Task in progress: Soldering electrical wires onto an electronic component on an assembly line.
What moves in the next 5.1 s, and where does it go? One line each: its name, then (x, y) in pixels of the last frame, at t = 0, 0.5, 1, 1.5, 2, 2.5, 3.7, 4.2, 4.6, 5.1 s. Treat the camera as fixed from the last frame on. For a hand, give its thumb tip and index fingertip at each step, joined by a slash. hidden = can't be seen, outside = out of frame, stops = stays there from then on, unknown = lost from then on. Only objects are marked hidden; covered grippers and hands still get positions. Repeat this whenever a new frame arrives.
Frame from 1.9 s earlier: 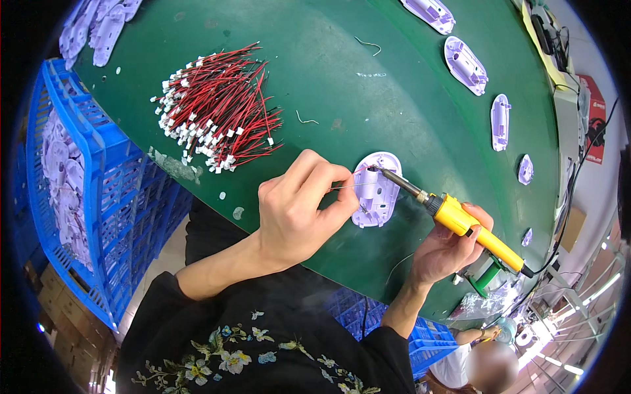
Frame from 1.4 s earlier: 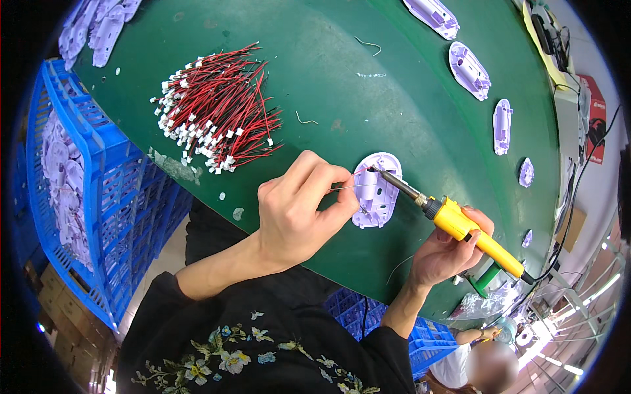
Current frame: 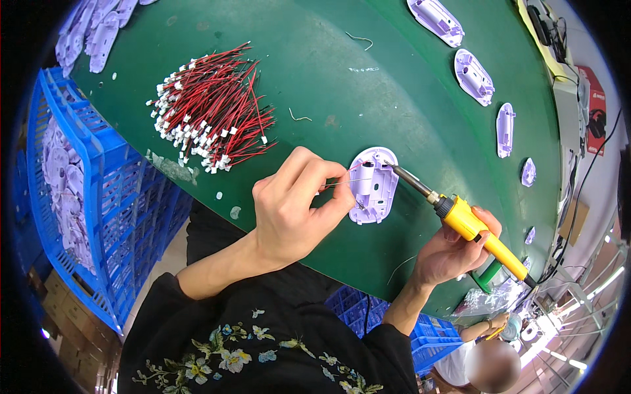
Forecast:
yellow soldering iron: (466, 221) (473, 229) (486, 232) (495, 249) (526, 268) (507, 251) (455, 220) (454, 222) (453, 227) (451, 232)
lavender plastic mouse base: (373, 185) (373, 185) (346, 203) hidden hidden hidden hidden hidden hidden hidden
lavender plastic mouse base: (474, 77) (474, 77) (474, 77) (474, 77) (468, 86) (378, 144) (365, 152) stops
red and black wire with white connector: (347, 172) (338, 179) (331, 211) hidden hidden hidden hidden hidden hidden hidden
thin silver solder wire: (338, 183) (340, 190) (333, 211) (169, 293) (216, 277) (307, 240) (363, 180) (363, 181) (364, 180) (315, 158)
left hand: (340, 178)/(341, 173) (339, 188)/(338, 169) (326, 218)/(331, 207) unknown
right hand: (484, 237)/(473, 212) (491, 243)/(481, 220) (501, 256)/(497, 230) (501, 263)/(497, 237) (526, 285)/(531, 268) (516, 269)/(515, 246) (477, 226)/(466, 205) (474, 230)/(462, 209) (471, 236)/(464, 212) (468, 243)/(465, 218)

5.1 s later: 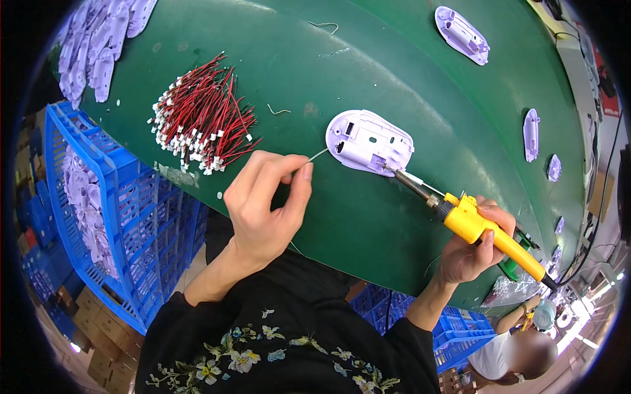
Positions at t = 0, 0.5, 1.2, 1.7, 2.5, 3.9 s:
yellow soldering iron: (469, 223) (467, 225) (495, 207) (464, 180) (461, 182) (449, 185)
thin silver solder wire: (317, 155) (331, 158) (325, 157) (330, 155) (332, 154) (295, 173)
left hand: (301, 169)/(299, 164) (314, 165)/(316, 159) (308, 168)/(310, 162) (313, 167)/(311, 165) (317, 166)/(314, 161) (280, 172)/(279, 162)
right hand: (489, 234)/(484, 206) (487, 235)/(482, 211) (521, 225)/(514, 188) (487, 183)/(480, 157) (481, 188)/(476, 157) (476, 191)/(470, 162)

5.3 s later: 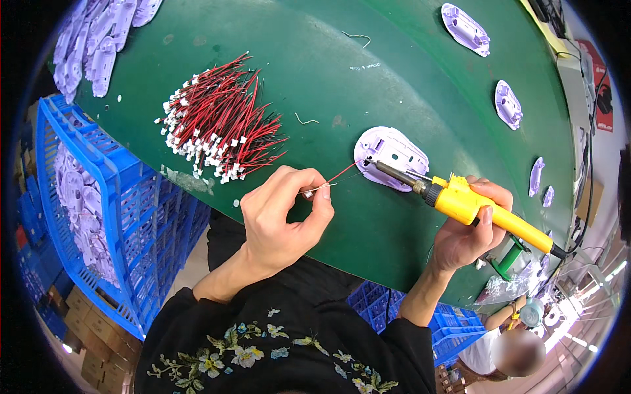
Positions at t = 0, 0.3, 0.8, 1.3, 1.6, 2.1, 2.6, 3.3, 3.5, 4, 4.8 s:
yellow soldering iron: (463, 202) (463, 201) (461, 199) (460, 197) (457, 197) (464, 195) (456, 191) (465, 195) (458, 193) (458, 195) (496, 228)
red and black wire with white connector: (336, 175) (337, 174) (337, 173) (338, 172) (339, 168) (340, 167) (338, 159) (337, 157) (337, 155) (338, 154) (344, 154)
thin silver solder wire: (324, 186) (324, 185) (324, 184) (323, 180) (322, 177) (323, 173) (324, 167) (323, 166) (322, 165) (323, 164) (338, 176)
left hand: (320, 188)/(317, 183) (318, 187)/(316, 182) (319, 186)/(316, 181) (318, 183)/(318, 177) (318, 179)/(317, 175) (321, 176)/(317, 171) (321, 166)/(317, 167) (321, 164)/(316, 165) (320, 163)/(316, 164) (320, 162)/(316, 164) (328, 173)/(335, 159)
right hand: (486, 211)/(479, 184) (487, 211)/(478, 184) (485, 208)/(476, 182) (485, 206)/(477, 180) (481, 207)/(473, 183) (487, 206)/(480, 179) (476, 203)/(469, 177) (487, 206)/(482, 180) (480, 203)/(472, 177) (479, 206)/(471, 180) (517, 240)/(511, 209)

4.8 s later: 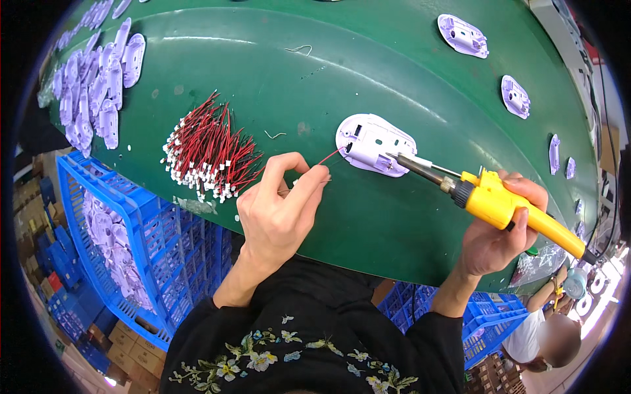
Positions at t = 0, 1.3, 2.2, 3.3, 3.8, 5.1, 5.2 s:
yellow soldering iron: (496, 204) hidden (472, 196) (503, 189) (514, 199) (570, 203) (567, 204)
lavender plastic mouse base: (462, 35) (462, 35) (462, 35) (462, 35) (462, 35) (462, 35) (487, 60)
red and black wire with white connector: (324, 160) (337, 166) (335, 165) (340, 171) (355, 169) hidden hidden
thin silver solder wire: (323, 181) (363, 184) (356, 183) (341, 190) (358, 193) (414, 153) (417, 151)
left hand: (315, 180)/(315, 166) (358, 185)/(358, 180) (355, 183)/(355, 179) (347, 192)/(343, 188) (363, 194)/(354, 190) (498, 105)/(497, 89) (502, 83)/(502, 68)

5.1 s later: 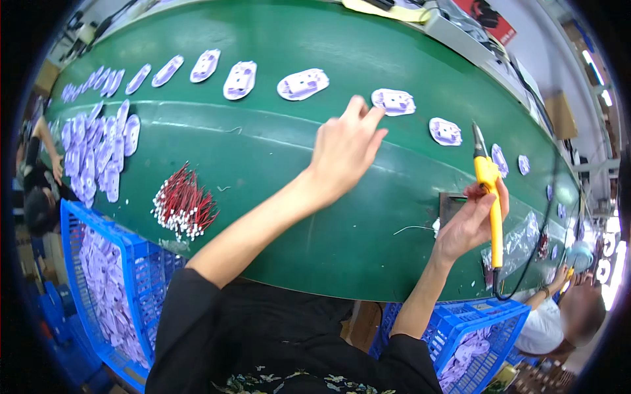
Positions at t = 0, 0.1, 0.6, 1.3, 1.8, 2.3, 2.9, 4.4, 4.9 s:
yellow soldering iron: (488, 179) (485, 181) (441, 185) (364, 179) (370, 192) (369, 196) (364, 199) (341, 182) (325, 188)
lavender plastic mouse base: (392, 101) (397, 104) (290, 170) (269, 180) stops
thin silver solder wire: (334, 196) (338, 194) (276, 185) (277, 196) (284, 197) (284, 197) (284, 195) (247, 202) (247, 201)
left hand: (382, 134)/(378, 121) (395, 116)/(393, 104) (272, 183)/(276, 170) (272, 207)/(269, 201) (278, 208)/(274, 205) (279, 208)/(274, 203) (279, 206)/(275, 203) (242, 210)/(238, 209) (244, 210)/(240, 210)
right hand: (494, 197)/(498, 180) (492, 195)/(493, 179) (460, 193)/(451, 178) (378, 176)/(371, 166) (383, 188)/(378, 179) (381, 192)/(377, 185) (375, 199)/(376, 187) (351, 178)/(351, 166) (332, 184)/(335, 173)

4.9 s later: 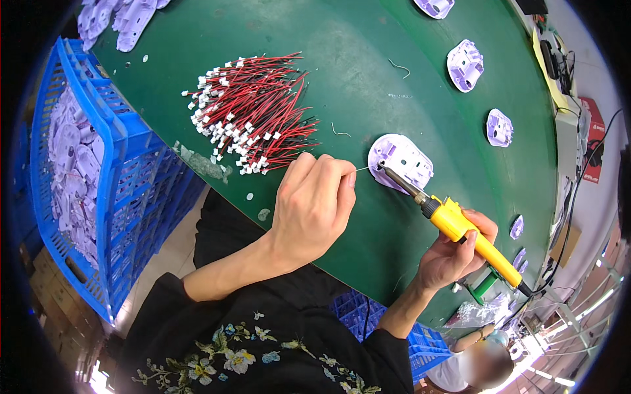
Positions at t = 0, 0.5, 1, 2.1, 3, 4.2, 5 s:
yellow soldering iron: (455, 223) (439, 236) hidden (435, 236) (462, 246) (446, 231) (437, 225)
red and black wire with white connector: hidden hidden hidden hidden (307, 133) (343, 170) (349, 165)
thin silver solder wire: (362, 169) (362, 169) (366, 168) (337, 165) (289, 139) (338, 185) (342, 183)
left hand: (346, 175)/(346, 175) (346, 174)/(345, 173) (348, 173)/(350, 173) (311, 172)/(314, 164) (290, 138)/(288, 133) (333, 176)/(331, 175) (339, 169)/(335, 167)
right hand: (471, 233)/(469, 214) (454, 256)/(458, 231) unknown

